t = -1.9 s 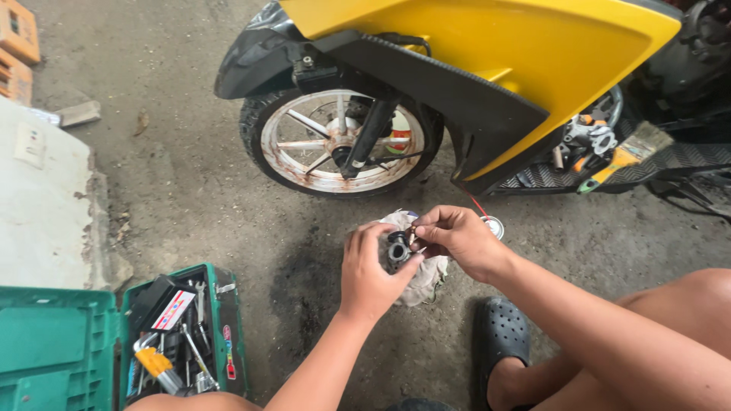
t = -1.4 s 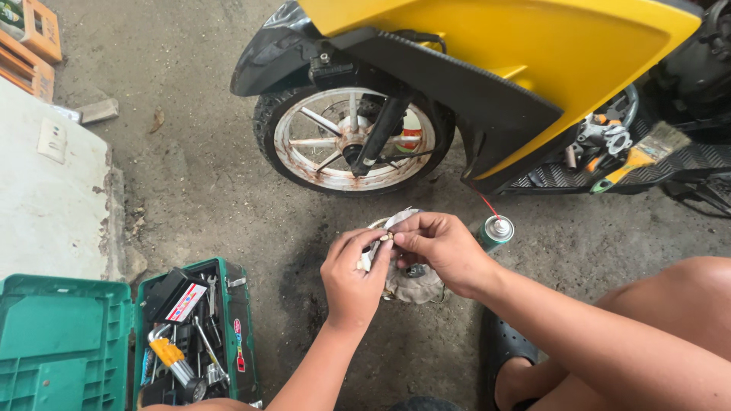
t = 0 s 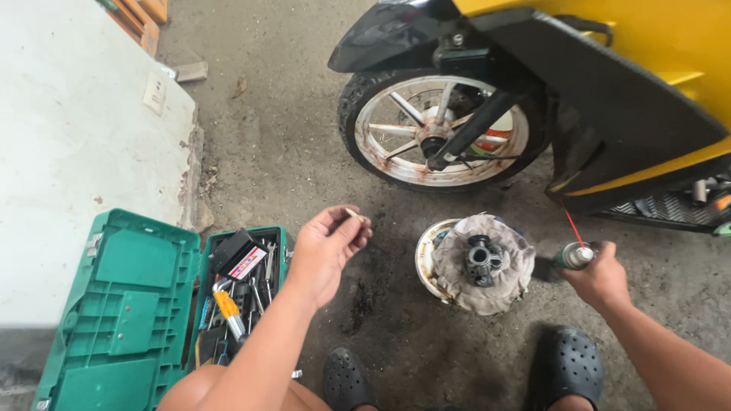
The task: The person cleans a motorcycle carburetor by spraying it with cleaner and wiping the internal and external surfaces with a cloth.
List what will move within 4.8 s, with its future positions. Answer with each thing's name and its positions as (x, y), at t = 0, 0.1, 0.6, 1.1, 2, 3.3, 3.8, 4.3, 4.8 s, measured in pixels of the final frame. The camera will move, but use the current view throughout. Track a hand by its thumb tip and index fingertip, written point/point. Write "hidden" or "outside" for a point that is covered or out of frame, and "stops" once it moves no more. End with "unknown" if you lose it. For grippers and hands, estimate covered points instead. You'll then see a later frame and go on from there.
teal spray can with red straw: (573, 257) (575, 264) (516, 268) (398, 256) (369, 268) stops
small brass screw: (353, 213) (343, 206) (326, 170) (314, 187) (332, 202) (338, 206) (339, 206) (333, 204) (341, 207)
left hand: (353, 220)/(356, 215) (342, 210)/(345, 205) (326, 176)/(330, 169) (313, 192)/(318, 188) (333, 205)/(335, 200) (336, 210)/(344, 206) (336, 208)/(346, 207) (327, 198)/(329, 203) (333, 202)/(334, 198)
right hand: (561, 270)/(599, 246) (567, 271)/(608, 247) (524, 271)/(562, 193) (387, 247)/(402, 184) (357, 272)/(354, 220) (356, 270)/(352, 221) (356, 268)/(354, 220) (357, 266)/(359, 214) (357, 270)/(355, 220)

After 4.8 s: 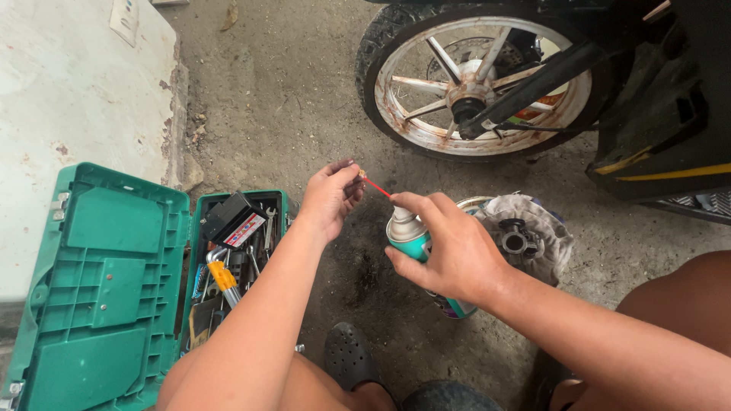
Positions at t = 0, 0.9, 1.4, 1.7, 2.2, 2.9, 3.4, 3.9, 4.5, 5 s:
teal spray can with red straw: (428, 259) (443, 264) (578, 221) (645, 221) (593, 249) (579, 237) (591, 243) stops
small brass screw: (361, 174) (367, 180) (387, 173) (424, 173) (489, 186) (486, 185) (493, 194) (553, 222) (540, 227) (536, 225)
left hand: (353, 167)/(352, 162) (358, 174)/(356, 166) (387, 180)/(382, 164) (417, 180)/(413, 162) (467, 190)/(463, 175) (464, 193)/(458, 178) (468, 201)/(462, 182) (508, 222)/(499, 198) (500, 230)/(486, 187) (499, 229)/(490, 190)
right hand: (394, 255)/(396, 195) (405, 261)/(410, 200) (536, 221)/(568, 150) (606, 234)/(644, 167) (575, 256)/(586, 220) (563, 251)/(585, 213) (606, 259)/(619, 235) (524, 226)/(507, 232) (514, 227)/(502, 233) (507, 229)/(502, 239)

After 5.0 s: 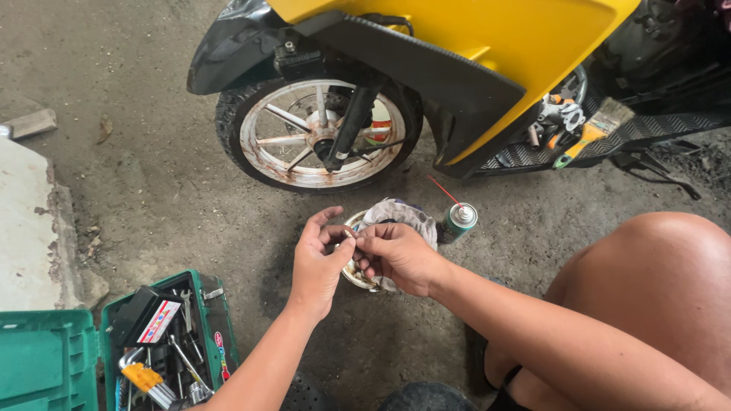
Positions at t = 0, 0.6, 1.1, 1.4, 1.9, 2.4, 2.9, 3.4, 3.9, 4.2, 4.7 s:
metal carburetor: (390, 237) (390, 237) (390, 237) (390, 237) (390, 237) (390, 237) (390, 237) (389, 241) (388, 241) (387, 234) (354, 261)
small brass screw: (349, 232) (446, 200) (516, 155) (514, 146) (511, 145) (506, 148) stops
left hand: (352, 241)/(340, 211) (361, 244)/(346, 217) (344, 234)/(337, 222) (344, 235)/(339, 225) (343, 234)/(339, 226) (341, 234)/(337, 226) (337, 234)/(335, 227) (360, 282)/(341, 249) (392, 296)/(369, 257) (393, 270)/(371, 249) (346, 250)/(354, 248)
right hand: (360, 238)/(360, 246) (448, 206)/(450, 201) (521, 163)/(521, 160) (517, 154)/(522, 151) (511, 153)/(517, 148) (509, 153)/(517, 148) (530, 168)/(528, 179) (408, 252)/(398, 221) (405, 244)/(397, 222) (408, 232)/(399, 212) (377, 266)/(367, 234)

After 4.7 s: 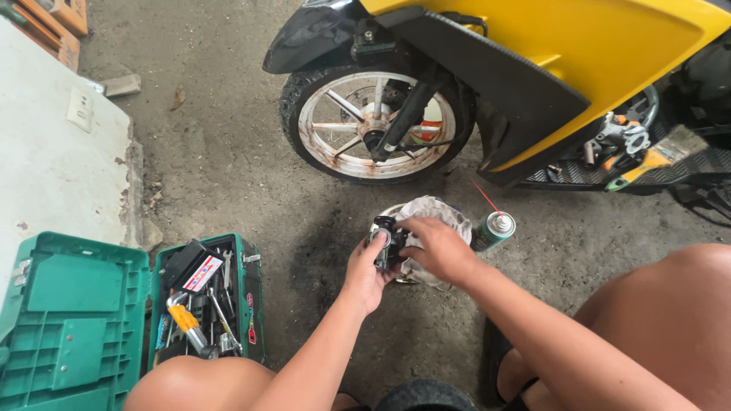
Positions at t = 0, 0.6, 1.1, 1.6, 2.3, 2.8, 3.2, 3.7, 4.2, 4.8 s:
metal carburetor: (388, 242) (347, 225) (321, 210) (313, 207) (321, 215) (328, 217) (316, 216) (294, 221) (315, 230) (315, 216)
grey cloth with purple trim: (432, 223) (424, 231) (361, 248) (361, 248) (349, 235) (375, 234) (370, 244) (367, 251) (342, 240) (344, 265)
left hand: (381, 232)/(387, 234) (355, 226)/(345, 212) (329, 211)/(319, 190) (305, 205)/(315, 192) (327, 216)/(322, 200) (327, 218)/(326, 202) (314, 214)/(316, 203) (284, 213)/(291, 207) (287, 219)/(308, 216) (287, 215)/(297, 207)
right hand: (407, 253)/(403, 221) (433, 211)/(438, 203) (353, 227)/(351, 202) (360, 210)/(348, 201) (361, 230)/(339, 205) (378, 219)/(350, 201) (385, 221)/(366, 211) (376, 215)/(367, 203) (345, 254)/(329, 225) (343, 246)/(335, 234)

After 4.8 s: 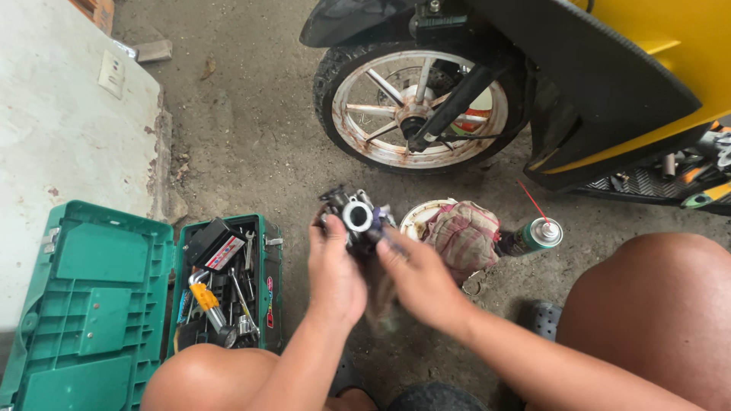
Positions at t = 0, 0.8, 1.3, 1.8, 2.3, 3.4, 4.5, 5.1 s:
metal carburetor: (356, 218) (343, 222) (362, 229) (357, 229) (339, 226) (328, 219) (354, 224) (338, 227)
grey cloth with purple trim: (384, 274) (403, 256) (395, 288) (395, 281) (408, 263) (383, 286) (395, 228) (417, 304)
left hand: (328, 215)/(338, 206) (316, 215)/(334, 207) (339, 222)/(345, 212) (335, 223)/(336, 212) (310, 216)/(323, 209) (300, 216)/(310, 199) (357, 227)/(343, 205) (334, 225)/(324, 209)
right hand: (382, 251)/(372, 236) (407, 217)/(411, 208) (387, 238)/(382, 234) (384, 248)/(377, 242) (401, 246)/(399, 228) (401, 256)/(403, 254) (380, 276)/(384, 267) (403, 275)/(415, 263)

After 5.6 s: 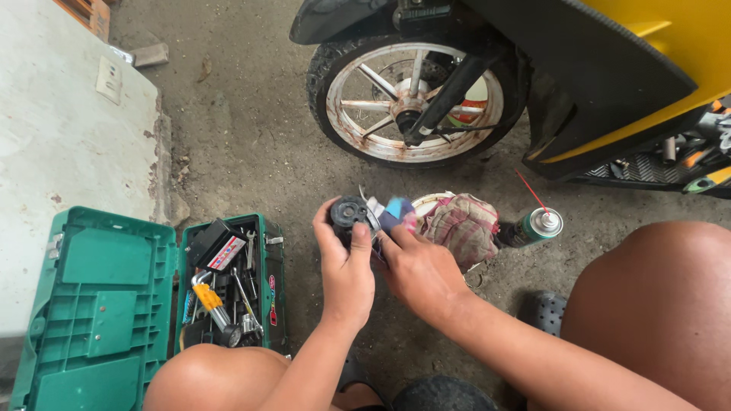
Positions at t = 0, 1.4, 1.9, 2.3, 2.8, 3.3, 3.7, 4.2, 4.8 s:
metal carburetor: (353, 219) (345, 234) (340, 234) (333, 235) (343, 232) (340, 232) (338, 228) (350, 231) (356, 233)
grey cloth with purple trim: (395, 219) (391, 277) (373, 283) (378, 246) (386, 272) (386, 245) (388, 246) (390, 248) (397, 247)
left hand: (361, 224)/(342, 202) (301, 224)/(340, 211) (299, 224)/(335, 216) (293, 231)/(339, 213) (300, 229)/(345, 216) (302, 229)/(353, 212) (295, 226)/(347, 208) (333, 226)/(337, 214) (359, 234)/(345, 218)
right hand: (387, 264)/(383, 237) (372, 254)/(384, 242) (373, 302)/(367, 287) (373, 266)/(372, 237) (377, 258)/(383, 245) (378, 255)/(379, 242) (390, 261)/(391, 241) (369, 268)/(382, 244) (378, 283)/(381, 259)

